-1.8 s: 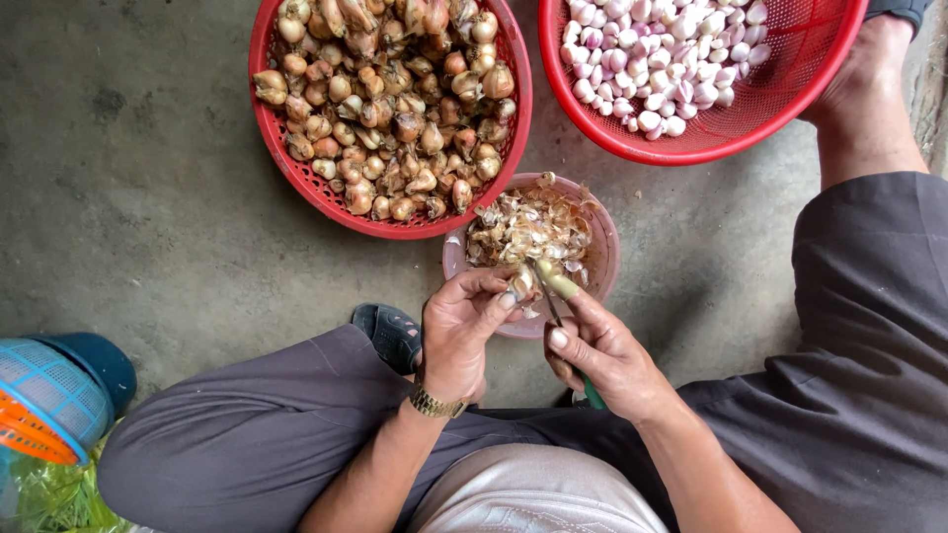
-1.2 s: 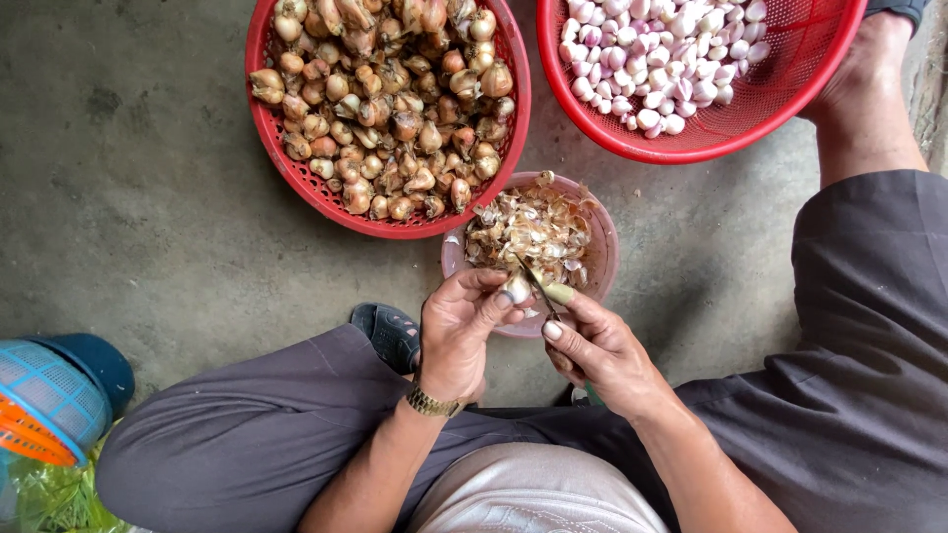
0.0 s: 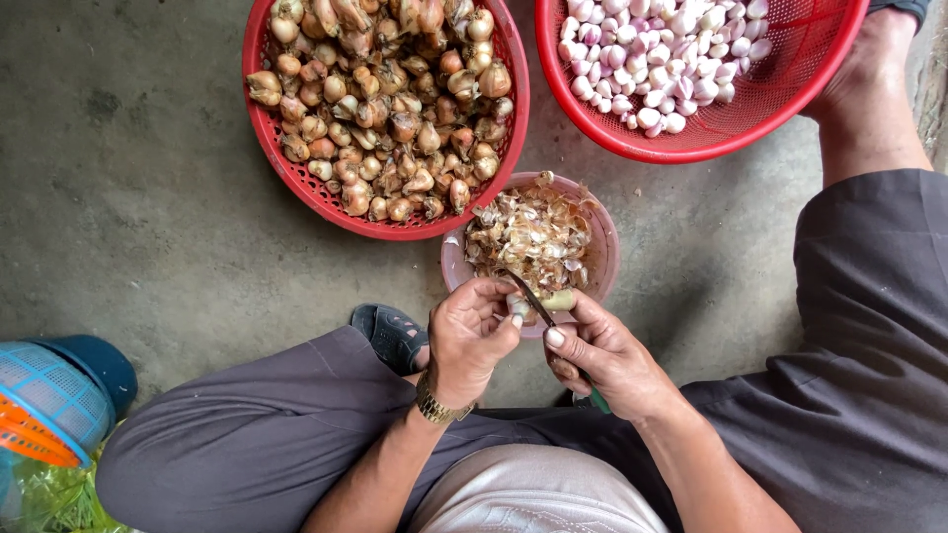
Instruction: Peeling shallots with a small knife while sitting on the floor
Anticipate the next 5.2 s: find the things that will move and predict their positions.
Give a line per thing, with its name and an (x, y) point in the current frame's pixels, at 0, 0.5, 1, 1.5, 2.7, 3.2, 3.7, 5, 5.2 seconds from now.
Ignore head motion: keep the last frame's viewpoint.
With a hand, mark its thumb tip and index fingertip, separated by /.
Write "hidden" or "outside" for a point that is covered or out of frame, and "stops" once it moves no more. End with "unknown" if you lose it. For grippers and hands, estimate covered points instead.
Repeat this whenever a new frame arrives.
small green-handled knife: (555, 332) (559, 331) (582, 308) (560, 327) (549, 327) (570, 310) (565, 318) (538, 293) (563, 316)
small pale shallot: (518, 306) (520, 308) (512, 299) (512, 299) (517, 299) (515, 270) (511, 278) hidden hidden
left hand: (526, 319)/(515, 292) (524, 321)/(519, 293) (514, 312)/(516, 280) (517, 313)/(507, 286) (529, 307)/(509, 295) (513, 269)/(506, 261) (525, 284)/(508, 268) (473, 109)/(471, 76) (429, 98)/(422, 80)
right hand: (549, 333)/(534, 304) (553, 326)/(539, 304) (574, 300)/(561, 260) (555, 335)/(533, 289) (542, 335)/(526, 291) (564, 300)/(549, 273) (545, 324)/(534, 273) (525, 311)/(554, 244) (532, 317)/(540, 266)

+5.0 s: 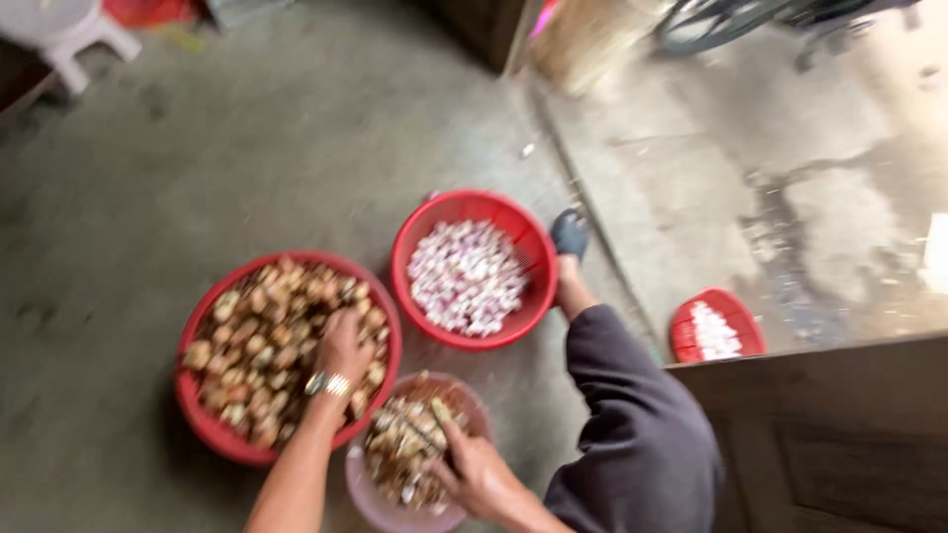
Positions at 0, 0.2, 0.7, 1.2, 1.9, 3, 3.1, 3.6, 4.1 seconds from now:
small green-handled knife: (431, 443) (451, 451) hidden hidden hidden (480, 405) (480, 387) (443, 478) (454, 491)
pink plastic bowl of peels: (419, 453) (419, 453) (419, 453) (419, 453) (419, 453) (440, 438) (445, 432) (438, 440) (438, 440)
small whitish shallot: hidden hidden (53, 332) (100, 396) hidden hidden outside (413, 530) (399, 531)
left hand: (363, 340)/(360, 320) (331, 337)/(325, 328) (82, 331)/(75, 321) (113, 403)/(120, 387) (313, 389)/(311, 380) outside outside outside/(405, 530) (400, 530)/(392, 504)
right hand: (425, 461)/(433, 403) (430, 458)/(427, 417) (608, 447)/(639, 388) (699, 524)/(780, 475) unknown

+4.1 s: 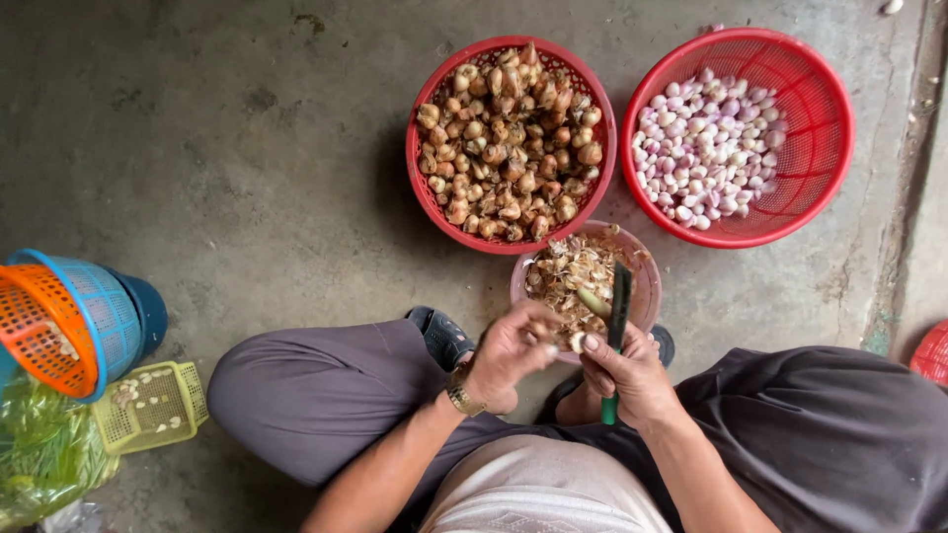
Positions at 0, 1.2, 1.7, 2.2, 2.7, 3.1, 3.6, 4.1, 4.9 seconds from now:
small green-handled knife: (615, 338) (598, 348) (609, 348) (592, 352) (598, 354) (600, 349) (610, 348) (596, 353) (612, 340)
small whitish shallot: (551, 341) (569, 322) (562, 320) (555, 316) (572, 327) (569, 320) stops
round golden shallot: (579, 342) (541, 325) (536, 323) (531, 321) (545, 330) (546, 323) (542, 316) (534, 321) hidden
left hand: (555, 340)/(553, 318) (587, 334)/(568, 318) (556, 317)/(564, 311) (560, 327)/(549, 309) (581, 336)/(564, 320) (581, 331)/(571, 312) (567, 316)/(563, 299) (566, 325)/(556, 303) (563, 317)/(566, 303)
right hand: (582, 341)/(580, 304) (594, 362)/(579, 313) (604, 343)/(594, 314) (590, 369)/(581, 314) (593, 359)/(581, 324) (596, 351)/(587, 324) (605, 352)/(595, 307) (591, 361)/(581, 308) (605, 340)/(593, 293)

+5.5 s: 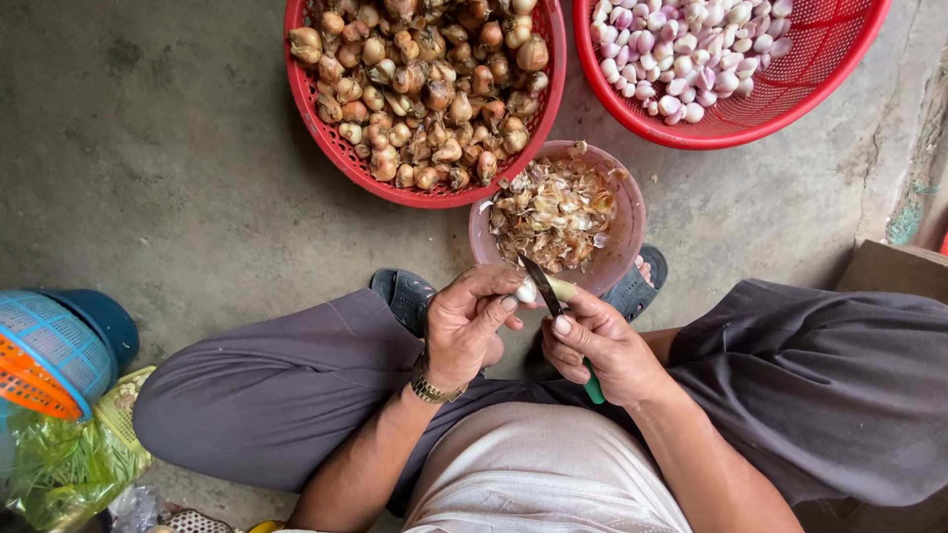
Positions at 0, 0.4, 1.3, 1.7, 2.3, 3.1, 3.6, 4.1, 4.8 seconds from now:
small green-handled knife: (561, 321) (562, 316) (556, 324) (577, 300) (584, 301) (548, 327) (556, 325) (563, 321) (579, 308)
small whitish shallot: (524, 292) (512, 292) (523, 289) (540, 270) (550, 211) hidden hidden hidden hidden
round golden shallot: hidden hidden (487, 303) hidden hidden (511, 273) (523, 286) (532, 289) (517, 269)
left hand: (512, 299)/(512, 283) (513, 301)/(504, 282) (530, 301)/(511, 280) (543, 275)/(535, 259) (555, 222)/(571, 192) (518, 291)/(505, 256) (537, 310)/(513, 279) (544, 310)/(527, 281) (522, 282)/(515, 250)
right hand: (557, 325)/(537, 282) (557, 314)/(544, 271) (549, 331)/(532, 280) (567, 286)/(563, 241) (574, 282)/(575, 237) (545, 349)/(533, 279) (553, 343)/(539, 286) (555, 325)/(550, 287) (568, 304)/(565, 245)

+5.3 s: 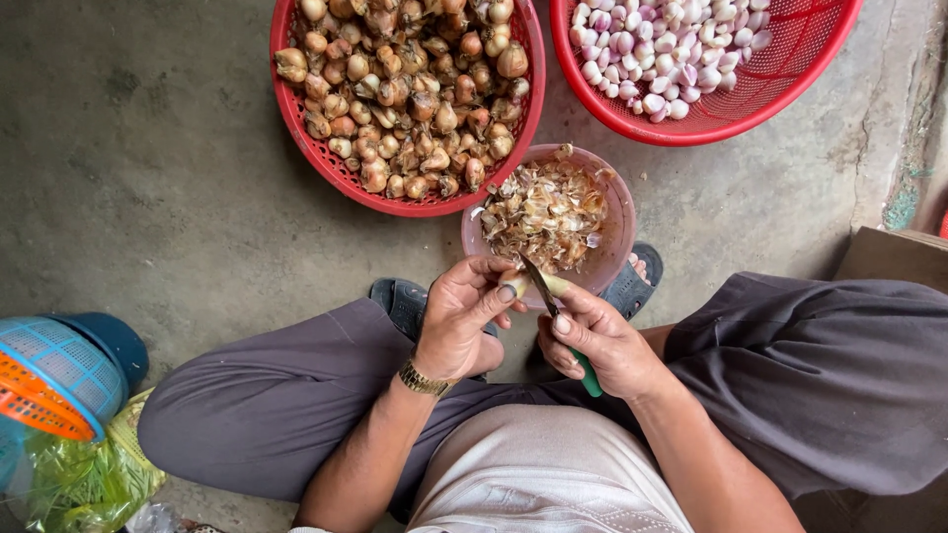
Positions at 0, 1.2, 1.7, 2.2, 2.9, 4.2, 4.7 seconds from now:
left hand: (514, 290)/(507, 267) (524, 293)/(508, 271) (530, 303)/(513, 282) (512, 291)/(511, 264) stops
right hand: (554, 328)/(536, 275) (545, 326)/(533, 279) (551, 319)/(535, 278) (558, 304)/(552, 260) (543, 321)/(529, 268) (563, 307)/(551, 255) (551, 323)/(533, 258)

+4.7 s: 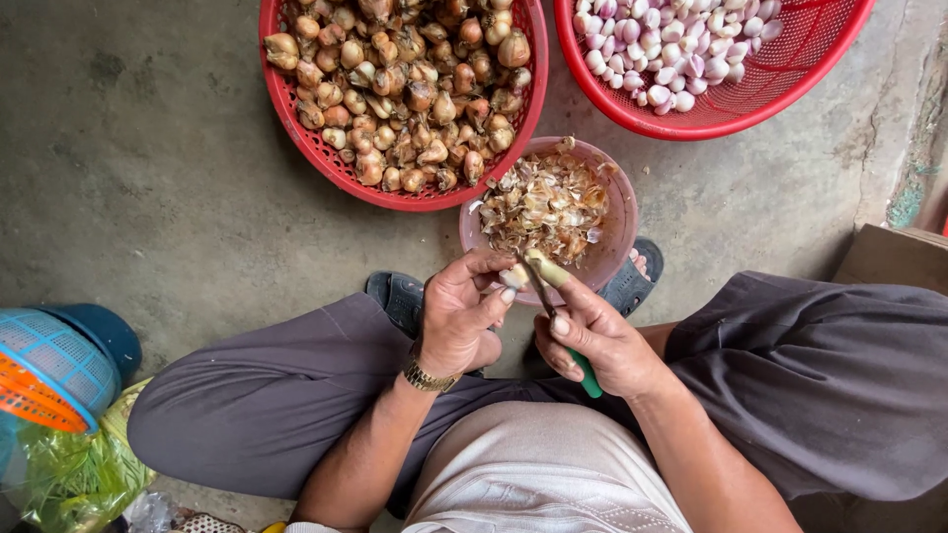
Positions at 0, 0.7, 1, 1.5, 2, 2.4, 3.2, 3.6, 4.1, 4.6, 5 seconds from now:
small green-handled knife: (558, 321) (561, 302) (566, 297) (606, 277) (568, 280) (562, 286) (546, 321) (551, 310) (580, 282) (584, 283) (604, 285)
two-lobed yellowish shallot: hidden hidden hidden hidden hidden (482, 158) (501, 290) (515, 280) (525, 293) (533, 308) (536, 306)
left hand: (512, 292)/(505, 265) (503, 289)/(492, 271) (508, 295)/(500, 273) (495, 96)/(487, 77) (487, 143)/(507, 135) (480, 161)/(486, 137) (488, 275)/(499, 266) (503, 281)/(506, 263) (524, 308)/(524, 281) (530, 324)/(531, 301) (515, 297)/(529, 286)
right hand: (550, 324)/(532, 256) (553, 302)/(539, 256) (558, 285)/(550, 242) (587, 259)/(575, 282) (538, 283)/(556, 223) (543, 281)/(546, 224) (545, 313)/(517, 277) (546, 308)/(528, 265) (538, 307)/(586, 221) (531, 324)/(567, 227) (555, 322)/(572, 254)

